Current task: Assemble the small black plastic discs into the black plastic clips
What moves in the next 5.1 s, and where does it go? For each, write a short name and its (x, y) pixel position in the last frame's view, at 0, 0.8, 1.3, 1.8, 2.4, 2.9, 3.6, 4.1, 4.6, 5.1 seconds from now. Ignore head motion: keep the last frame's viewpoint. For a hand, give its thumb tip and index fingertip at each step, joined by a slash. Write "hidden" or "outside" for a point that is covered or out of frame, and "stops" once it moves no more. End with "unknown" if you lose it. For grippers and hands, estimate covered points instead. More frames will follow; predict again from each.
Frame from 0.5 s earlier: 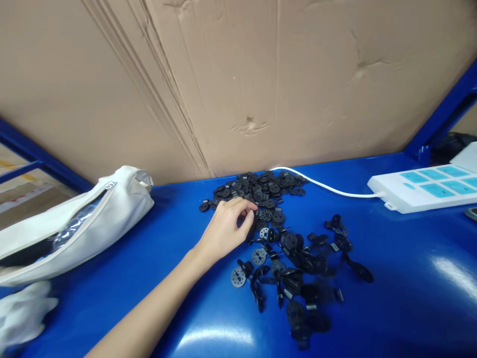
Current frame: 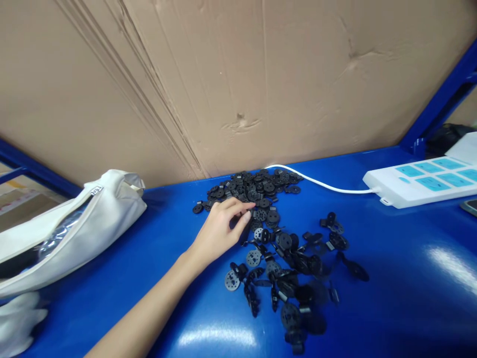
black plastic disc clip: hidden (284, 218) (293, 239) (298, 249) (290, 255) (283, 275) (285, 262) hidden hidden hidden
left hand: (250, 214)/(256, 208) (271, 228)/(273, 222) (289, 254)/(288, 251) (293, 266)/(290, 257) (296, 270)/(294, 256) (287, 281)/(298, 292) (281, 268)/(305, 274) (249, 217)/(253, 215) (241, 224)/(263, 219) (249, 225)/(246, 225)

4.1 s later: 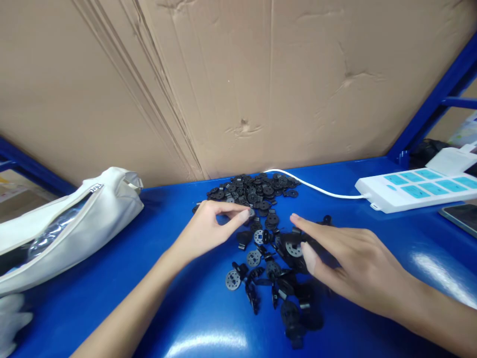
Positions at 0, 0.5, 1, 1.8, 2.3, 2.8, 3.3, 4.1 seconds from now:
black plastic disc clip: hidden hidden (246, 223) (295, 248) (295, 261) (299, 279) (302, 280) (301, 206)
left hand: (252, 217)/(256, 216) (242, 225)/(264, 220) (251, 226)/(248, 226) (297, 273)/(293, 264) (303, 271)/(279, 268) (303, 282)/(288, 288) (289, 284)/(285, 290) (238, 215)/(244, 213)
right hand: (309, 245)/(293, 221) (308, 248)/(290, 236) (305, 249)/(287, 239) (297, 255)/(278, 243) (302, 273)/(281, 253) (307, 291)/(290, 264) (311, 277)/(289, 259) (309, 248)/(288, 232)

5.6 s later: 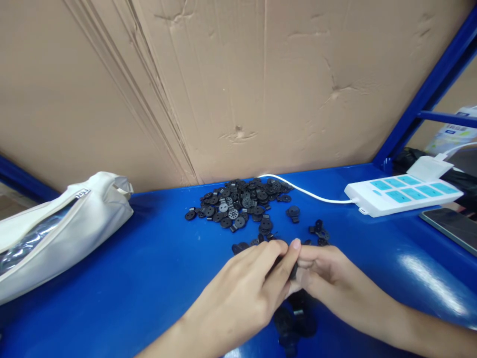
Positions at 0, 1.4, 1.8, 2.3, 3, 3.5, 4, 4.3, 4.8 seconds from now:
black plastic disc clip: (292, 271) (290, 265) (288, 256) hidden hidden hidden hidden hidden hidden
black plastic disc clip: hidden hidden (241, 222) (237, 222) (291, 275) (292, 275) (288, 290) (289, 300) (287, 300)
left hand: (296, 281)/(301, 246) (277, 279)/(292, 256) (274, 261)/(286, 236) (237, 225)/(241, 220) (294, 286)/(300, 263) (297, 282)/(295, 269) (302, 300)/(273, 291) (316, 327)/(274, 296) (311, 321)/(272, 298)
right hand: (286, 272)/(277, 284) (280, 268)/(261, 282) (288, 263)/(263, 253) (302, 254)/(287, 252) (289, 284)/(270, 281) (298, 286)/(281, 294) (292, 293)/(312, 312) (306, 316)/(325, 315) (290, 304)/(317, 326)

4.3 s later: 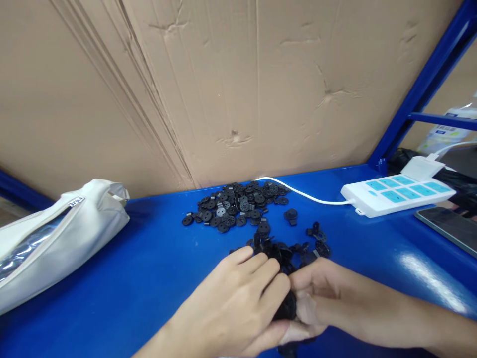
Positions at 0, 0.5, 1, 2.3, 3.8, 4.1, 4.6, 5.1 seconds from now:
black plastic disc clip: hidden hidden hidden (229, 222) (291, 282) (292, 281) (290, 276) (292, 279)
left hand: (315, 334)/(273, 302) (310, 327)/(271, 305) (286, 299)/(271, 307) (231, 224)/(234, 215) (283, 286)/(297, 272) (281, 283)/(295, 279) (281, 283)/(284, 282) (290, 289)/(286, 287)
right hand: (306, 323)/(324, 321) (288, 311)/(316, 333) (290, 323)/(301, 346) (293, 258)/(277, 236) (311, 302)/(263, 297) (299, 298)/(258, 284) (301, 278)/(261, 263) (299, 282)/(263, 262)

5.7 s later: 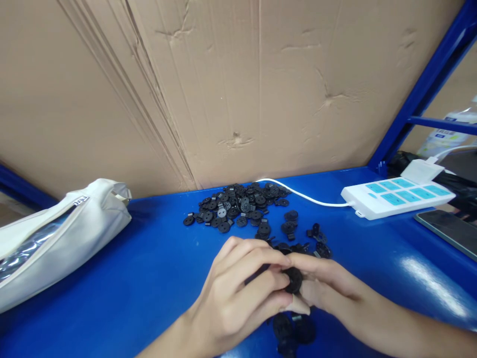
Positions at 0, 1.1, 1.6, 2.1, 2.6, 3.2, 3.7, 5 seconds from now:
black plastic disc clip: hidden hidden hidden (234, 245) (237, 246) (284, 260) hidden hidden
left hand: (299, 301)/(289, 287) (252, 239)/(260, 230) (245, 240)/(259, 237) (239, 249)/(243, 243) (237, 251)/(237, 248) (276, 272)/(285, 260) (281, 278)/(299, 261) (275, 280)/(306, 260)
right hand: (293, 278)/(262, 265) (295, 255)/(278, 246) (293, 259)/(276, 254) (292, 260)/(275, 256) (292, 261)/(276, 257) (281, 286)/(259, 274) (287, 287)/(260, 265) (290, 289)/(268, 278)

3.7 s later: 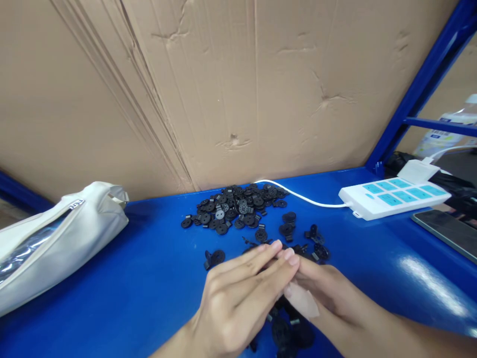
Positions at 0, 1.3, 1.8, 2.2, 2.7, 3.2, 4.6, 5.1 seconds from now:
black plastic disc clip: hidden hidden hidden hidden hidden hidden (241, 248) (248, 231)
left hand: (277, 282)/(295, 265) (272, 284)/(302, 263) (273, 283)/(302, 259) (285, 295)/(308, 268) (288, 293)/(299, 261) (277, 280)/(291, 253) (244, 253)/(249, 243) (250, 240)/(257, 235)
right hand: (283, 291)/(256, 269) (286, 293)/(264, 282) (290, 290)/(266, 262) (293, 283)/(274, 267) (292, 284)/(268, 278) (280, 272)/(262, 282) (288, 245)/(273, 241) (286, 250)/(272, 242)

